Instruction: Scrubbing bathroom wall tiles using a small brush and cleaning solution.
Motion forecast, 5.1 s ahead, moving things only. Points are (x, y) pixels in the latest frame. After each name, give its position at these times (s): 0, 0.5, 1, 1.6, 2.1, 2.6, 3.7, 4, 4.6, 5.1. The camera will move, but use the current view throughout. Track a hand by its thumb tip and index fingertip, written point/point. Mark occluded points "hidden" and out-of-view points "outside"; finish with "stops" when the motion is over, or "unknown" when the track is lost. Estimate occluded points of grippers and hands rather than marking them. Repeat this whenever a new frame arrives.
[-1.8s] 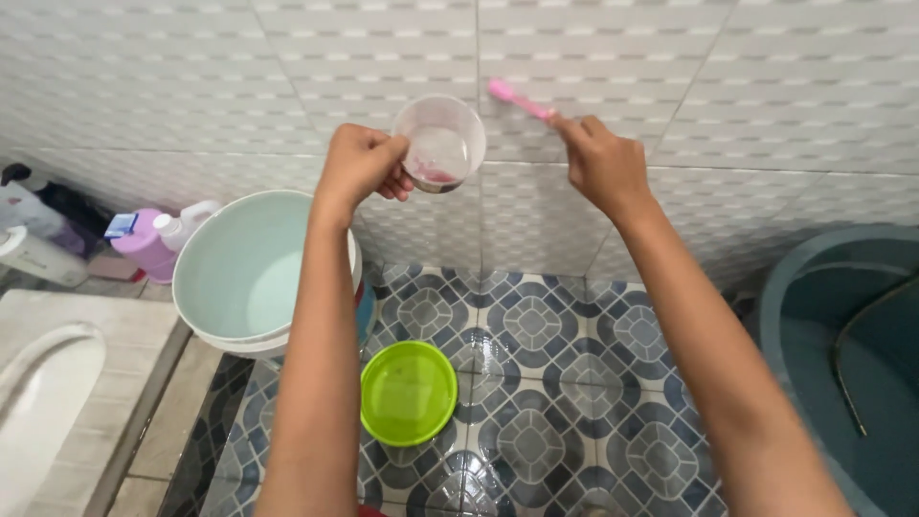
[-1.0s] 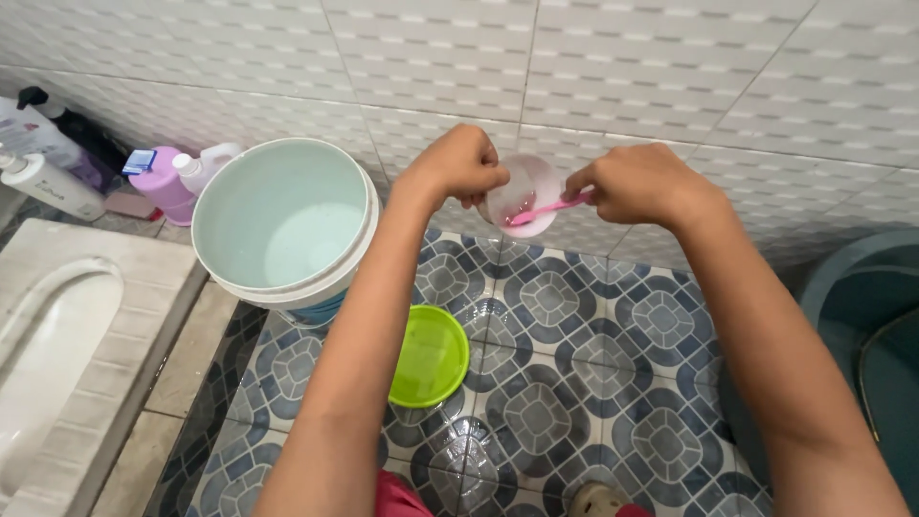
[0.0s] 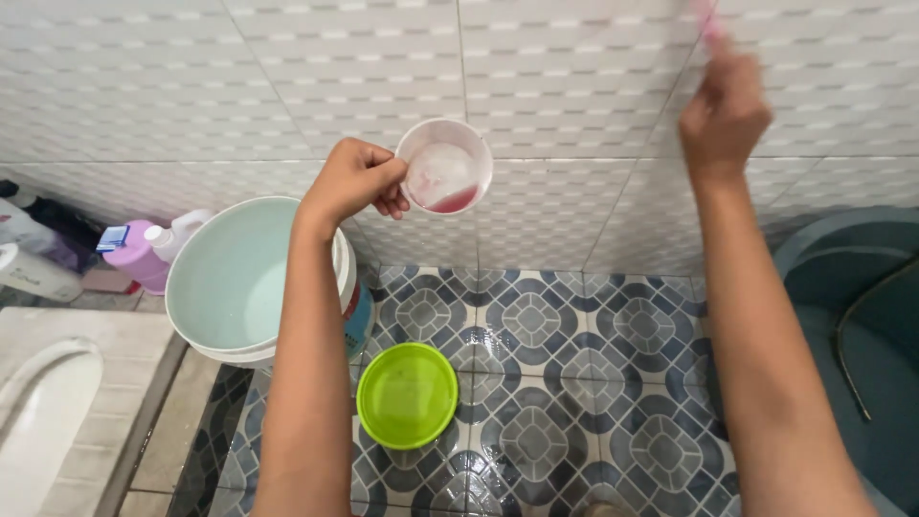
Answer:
clear plastic cup: (444, 167) (437, 163) (443, 169) (446, 171) (425, 172) (437, 170) (427, 169) (426, 174) (428, 170) (434, 183)
pink toothbrush: (711, 29) (754, 32) (725, 16) (733, 30) (676, 25) (577, 108) (586, 119) (537, 189) (529, 216) (545, 170)
left hand: (399, 166)/(395, 192) (391, 165)/(389, 191) (399, 169)/(397, 193) (403, 170)/(398, 194) (385, 173)/(381, 198) (394, 171)/(388, 197) (382, 170)/(376, 196) (382, 173)/(377, 198) (382, 171)/(374, 197) (393, 178)/(387, 202)
right hand: (706, 81)/(696, 40) (714, 71)/(716, 26) (709, 58)/(709, 20) (713, 45)/(710, 9) (669, 82)/(659, 42) (605, 141)/(580, 127) (612, 144)/(604, 141) (584, 192)/(553, 187) (565, 225)/(533, 216) (599, 172)/(561, 163)

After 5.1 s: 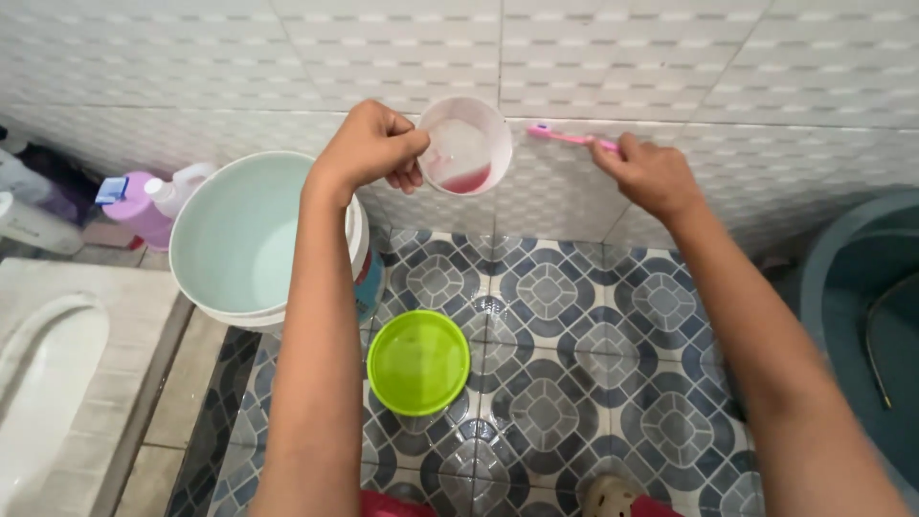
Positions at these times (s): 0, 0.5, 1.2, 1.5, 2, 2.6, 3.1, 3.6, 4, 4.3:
clear plastic cup: (464, 146) (469, 141) (475, 139) (484, 147) (473, 136) (464, 138) (460, 135) (478, 149) (483, 141) (485, 144)
pink toothbrush: (577, 139) (663, 95) (783, 24) (599, 124) (574, 101) (569, 78) (591, 86) (695, 22) outside (638, 25)
left hand: (421, 138)/(412, 165) (424, 136)/(419, 160) (430, 133)/(424, 159) (441, 139)/(432, 163) (426, 130)/(420, 155) (420, 131)/(414, 156) (413, 130)/(408, 156) (434, 136)/(427, 160) (441, 134)/(432, 159) (442, 136)/(433, 161)
right hand: (635, 144)/(596, 132) (707, 111)/(681, 96) (798, 75)/(786, 42) (648, 143)/(617, 124) (627, 119)/(602, 94) (628, 105)/(603, 71) (645, 112)/(621, 79) (724, 66)/(718, 27) (735, 46)/(736, 5) (684, 69)/(662, 29)

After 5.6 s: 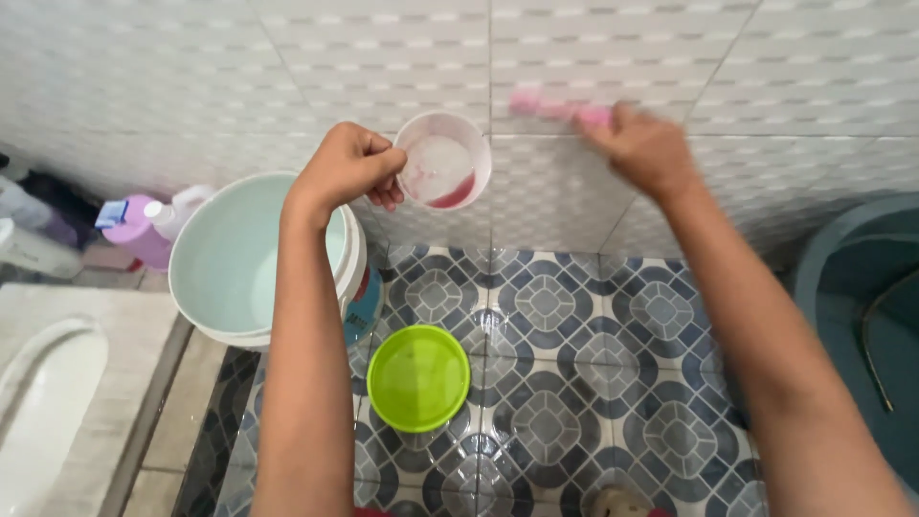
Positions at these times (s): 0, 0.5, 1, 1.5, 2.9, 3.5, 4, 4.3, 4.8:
clear plastic cup: (442, 161) (438, 160) (443, 161) (449, 172) (516, 257) (504, 244) (508, 241) (507, 226) (518, 232)
pink toothbrush: (566, 111) (551, 111) (555, 99) (568, 133) (595, 143) (614, 136) (619, 138) (580, 147) (533, 242)
left hand: (396, 158)/(390, 184) (393, 158)/(387, 184) (398, 158)/(391, 185) (406, 167)/(399, 191) (490, 241)/(482, 260) (479, 234)/(472, 253) (481, 232)/(474, 251) (483, 221)/(476, 241) (494, 230)/(472, 239)
right hand: (608, 122)/(571, 120) (600, 126)/(559, 115) (605, 111)/(558, 105) (619, 139)/(574, 130) (646, 150)/(601, 139) (666, 139)/(627, 131) (670, 152)/(630, 140) (637, 151)/(606, 144) (591, 238)/(549, 237)

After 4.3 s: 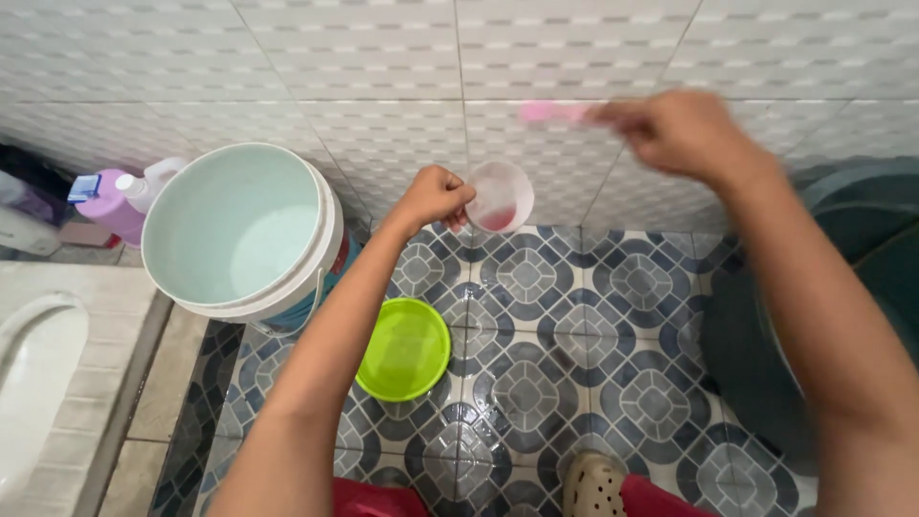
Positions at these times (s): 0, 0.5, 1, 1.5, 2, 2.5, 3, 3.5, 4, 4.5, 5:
clear plastic cup: (497, 197) (508, 202) (508, 190) (512, 184) (499, 184) (495, 182) (488, 181) (489, 178) stops
pink toothbrush: (572, 112) (523, 212) (539, 183) (588, 102) (642, 71) (622, 89) (592, 100) (588, 98) (621, 94) (624, 101) (655, 81)
left hand: (472, 192)/(465, 212) (483, 200)/(461, 210) (479, 187)/(472, 207) (481, 181)/(474, 203) (466, 182)/(463, 203) (461, 182)/(458, 204) (455, 181)/(452, 202) (456, 177)/(452, 198) stops
right hand: (630, 116)/(599, 109) (582, 208)/(539, 207) (602, 187)/(552, 181) (650, 117)/(613, 111) (704, 74)/(664, 65) (682, 85)/(642, 78) (648, 102)/(611, 96) (649, 104)/(601, 90) (670, 101)/(629, 93) (680, 112)/(636, 95) (713, 88)/(677, 72)

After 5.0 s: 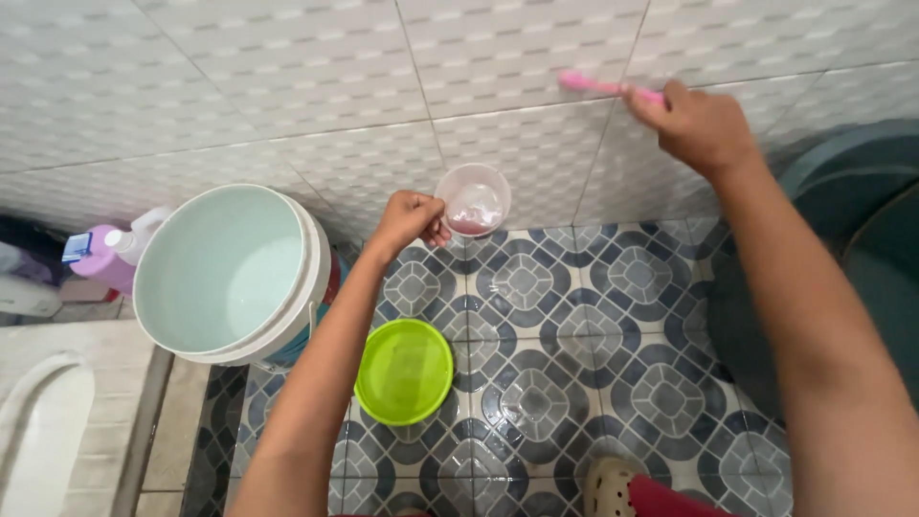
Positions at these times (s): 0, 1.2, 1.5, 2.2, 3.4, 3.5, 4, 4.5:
clear plastic cup: (472, 200) (474, 190) (472, 199) (492, 203) (492, 199) (491, 199) (490, 198) (475, 198)
pink toothbrush: (613, 89) (611, 105) (712, 23) (634, 103) (645, 102) (664, 63) (641, 69) (577, 73)
left hand: (439, 201)/(438, 222) (440, 196)/(439, 218) (439, 200)/(438, 222) (458, 203)/(455, 225) (459, 201)/(455, 222) (458, 200)/(456, 222) (455, 199)/(452, 221) (443, 201)/(444, 221)
right hand: (670, 90)/(632, 79) (666, 103)/(629, 99) (740, 46)/(709, 38) (682, 109)/(644, 97) (701, 108)/(658, 96) (712, 81)/(677, 73) (693, 86)/(649, 75) (624, 87)/(589, 79)

